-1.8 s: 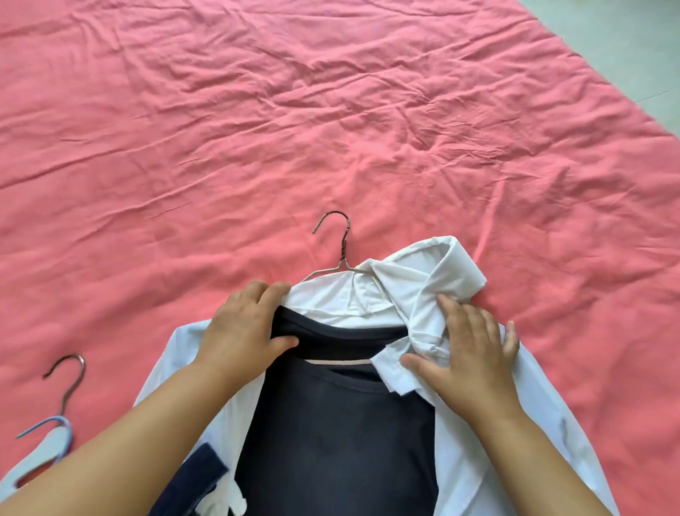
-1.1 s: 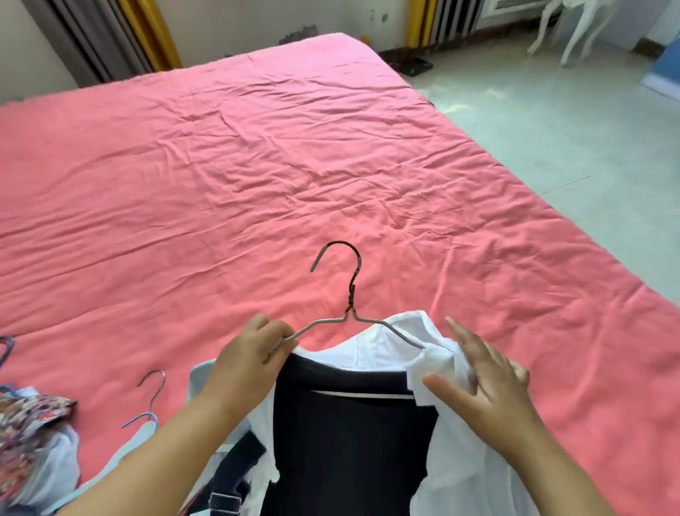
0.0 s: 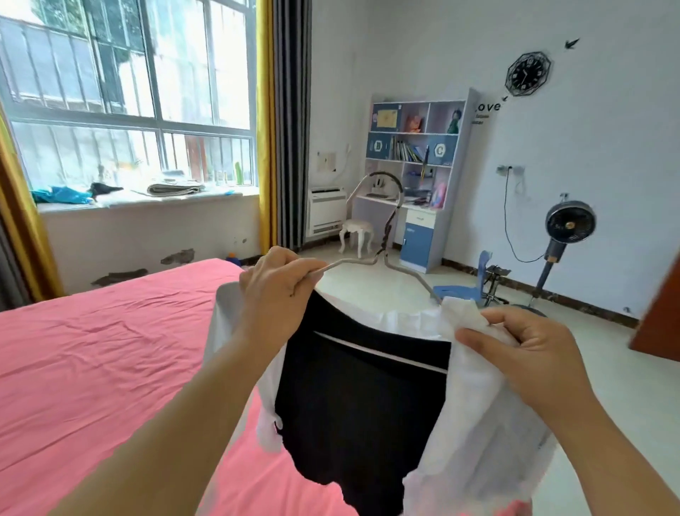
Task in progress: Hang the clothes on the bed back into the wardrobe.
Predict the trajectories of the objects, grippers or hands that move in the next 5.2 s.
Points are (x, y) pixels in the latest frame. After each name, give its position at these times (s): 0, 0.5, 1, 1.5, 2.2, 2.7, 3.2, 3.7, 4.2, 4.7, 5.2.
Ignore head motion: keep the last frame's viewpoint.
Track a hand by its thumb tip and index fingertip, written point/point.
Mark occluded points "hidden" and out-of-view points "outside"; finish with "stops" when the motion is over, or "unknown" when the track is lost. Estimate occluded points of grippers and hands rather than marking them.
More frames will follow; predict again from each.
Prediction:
white shirt over black top on wire hanger: (372, 415) outside hidden hidden hidden hidden hidden hidden hidden hidden hidden
left hand: (318, 268)/(325, 261) (329, 317)/(346, 288) outside unknown
right hand: (455, 337)/(461, 331) (651, 474)/(679, 443) unknown

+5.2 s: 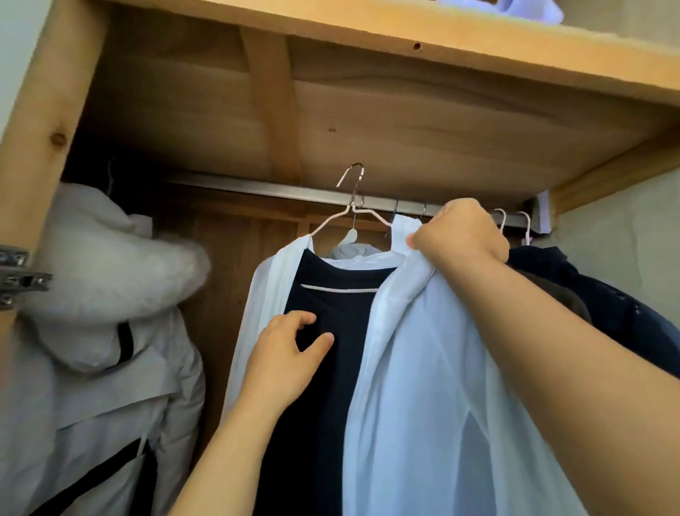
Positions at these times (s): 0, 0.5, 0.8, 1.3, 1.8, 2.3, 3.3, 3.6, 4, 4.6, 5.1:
white shirt over black top on wire hanger: (367, 383) (345, 337) (352, 348) (355, 358) (347, 354) (339, 356) outside outside hidden hidden hidden
left hand: (328, 330)/(317, 312) (296, 311)/(283, 289) (302, 320)/(291, 300) (321, 330)/(306, 308) (308, 334)/(295, 313) (300, 343)/(288, 322) outside unknown
right hand: (423, 235)/(428, 228) (389, 220)/(393, 214) (391, 243)/(396, 237) (379, 256)/(392, 250) (378, 258)/(395, 267) (378, 259)/(393, 259) outside unknown

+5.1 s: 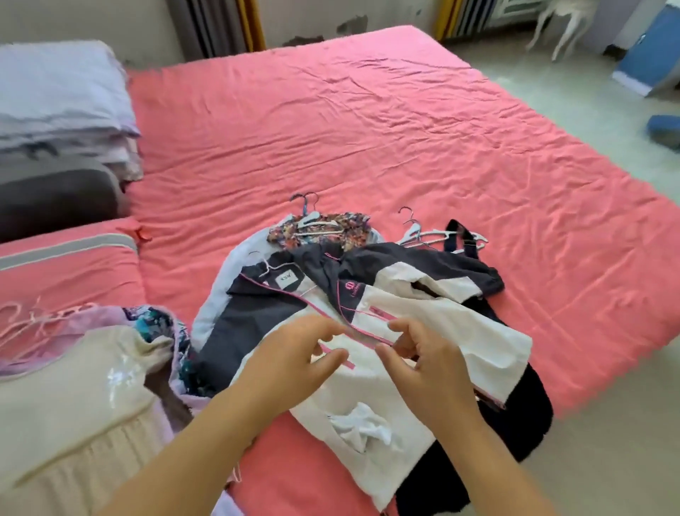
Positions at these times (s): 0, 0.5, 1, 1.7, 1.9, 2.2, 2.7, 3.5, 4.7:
dark gray and white jacket on pink hanger: (361, 340) (361, 340) (361, 340) (304, 314) (301, 310) (308, 306) (334, 270) (379, 142) (370, 155)
left hand: (347, 351)/(347, 331) (298, 306)/(288, 296) (259, 294)/(250, 286) (253, 293)/(235, 283) (250, 279)/(242, 276) (264, 281)/(258, 275) (267, 216)/(266, 208) outside outside
right hand: (377, 346)/(384, 328) (335, 274)/(338, 269) (299, 268)/(300, 257) (285, 271)/(291, 266) (278, 264)/(297, 259) (286, 250)/(310, 253) (350, 194)/(345, 190) outside outside

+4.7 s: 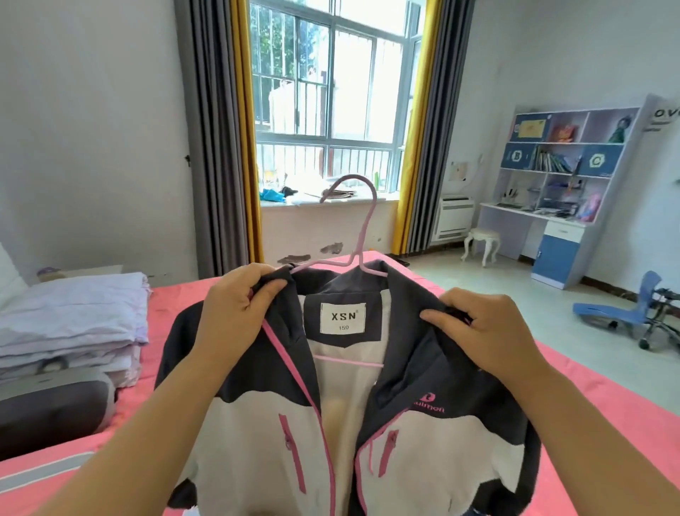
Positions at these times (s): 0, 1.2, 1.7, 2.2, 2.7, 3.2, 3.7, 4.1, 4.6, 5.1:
left hand: (278, 278)/(283, 271) outside/(610, 502) unknown

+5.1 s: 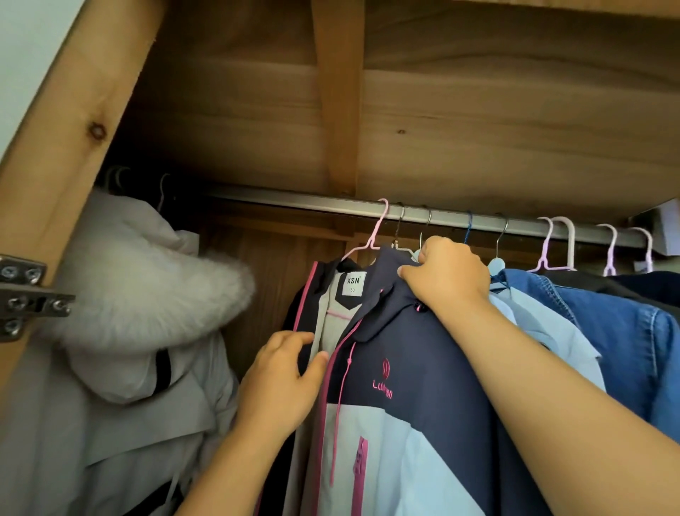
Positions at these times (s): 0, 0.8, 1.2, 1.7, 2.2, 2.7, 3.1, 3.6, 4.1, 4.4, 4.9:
dark gray and white jacket on pink hanger: (388, 399) (391, 472) (391, 472) hidden hidden hidden hidden hidden hidden hidden hidden
left hand: (323, 345)/(312, 325) (345, 446)/(328, 409) unknown
right hand: (410, 265)/(422, 262) (406, 447)/(410, 398) unknown

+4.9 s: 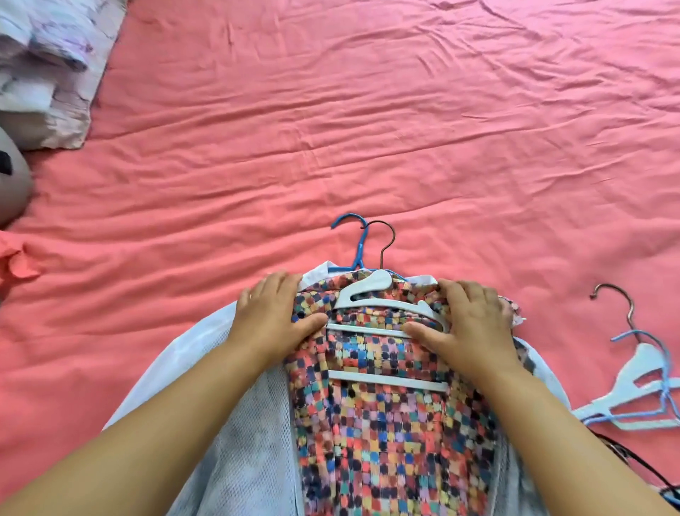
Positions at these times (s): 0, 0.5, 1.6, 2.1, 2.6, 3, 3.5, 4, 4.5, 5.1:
left hand: (327, 311)/(302, 267) (318, 318)/(294, 300) unknown
right hand: (404, 320)/(437, 275) (401, 312)/(433, 308) unknown

